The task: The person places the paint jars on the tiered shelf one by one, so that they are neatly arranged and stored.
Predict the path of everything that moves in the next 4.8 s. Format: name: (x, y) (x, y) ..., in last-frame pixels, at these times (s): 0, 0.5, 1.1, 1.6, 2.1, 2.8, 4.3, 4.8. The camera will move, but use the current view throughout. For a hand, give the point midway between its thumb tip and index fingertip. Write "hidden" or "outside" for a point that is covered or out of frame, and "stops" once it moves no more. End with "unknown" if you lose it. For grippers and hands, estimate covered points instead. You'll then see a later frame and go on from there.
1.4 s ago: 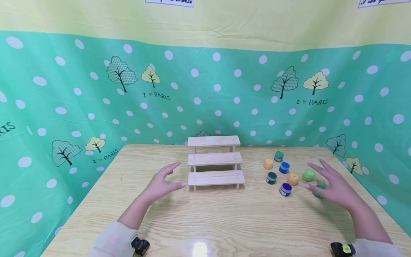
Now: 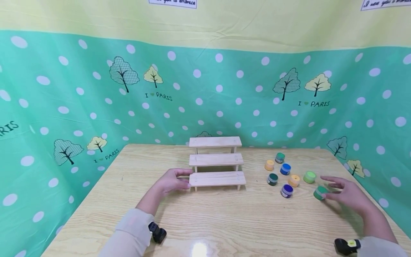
green paint jar: (320, 193) (320, 193) (313, 185) (302, 180) (290, 173) (270, 165) (231, 152) (219, 149)
right hand: (321, 188) (320, 192) (311, 185) (302, 177) (289, 171) (268, 163) (228, 152) (215, 147)

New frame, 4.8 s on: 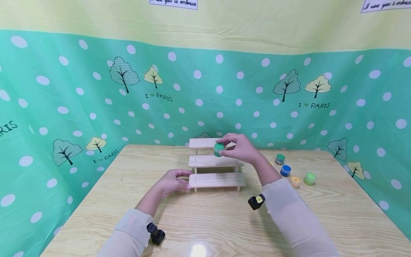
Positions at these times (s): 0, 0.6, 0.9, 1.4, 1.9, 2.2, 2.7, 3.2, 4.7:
green paint jar: (219, 150) (208, 144) (204, 141) (202, 140) stops
right hand: (215, 148) (204, 143) (201, 140) (199, 137) (197, 137) (197, 137) (200, 135) (204, 139) (222, 155)

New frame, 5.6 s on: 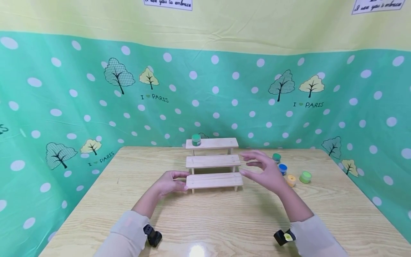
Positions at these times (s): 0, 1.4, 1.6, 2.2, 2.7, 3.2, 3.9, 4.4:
dark purple paint jar: (283, 191) (283, 191) (283, 191) (283, 191) (284, 190) (284, 190) (277, 184) (271, 179)
right hand: (240, 164) (278, 179) (280, 180) (285, 187) (283, 189) (282, 191) (276, 184) (270, 178)

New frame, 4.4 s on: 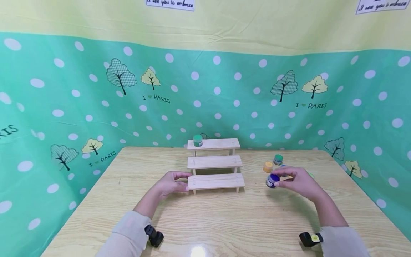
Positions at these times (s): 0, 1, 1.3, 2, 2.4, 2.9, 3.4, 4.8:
dark purple paint jar: (273, 181) (253, 164) (248, 157) (236, 148) (231, 143) (224, 137) (218, 138) (214, 140)
right hand: (272, 179) (251, 163) (246, 157) (234, 148) (228, 142) (221, 136) (214, 138) (215, 138)

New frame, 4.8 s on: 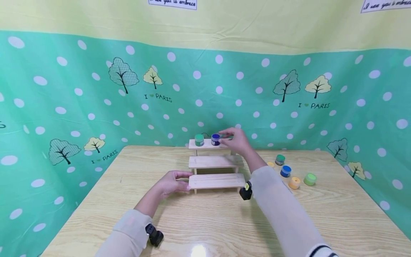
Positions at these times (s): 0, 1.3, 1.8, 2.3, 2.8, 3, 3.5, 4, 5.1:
right hand: (217, 137) (233, 148) (241, 154) (252, 160) (264, 164) (270, 165) (284, 168) (295, 169) (312, 173)

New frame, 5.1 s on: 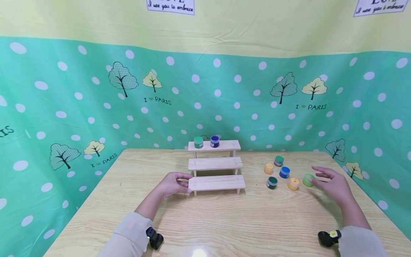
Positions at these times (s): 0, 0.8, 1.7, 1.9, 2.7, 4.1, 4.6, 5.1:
lime green paint jar: (308, 180) (309, 180) (306, 176) (305, 175) (297, 167) (268, 154) (259, 149) (250, 144)
right hand: (311, 173) (309, 180) (306, 176) (305, 174) (297, 166) (268, 153) (258, 149) (248, 143)

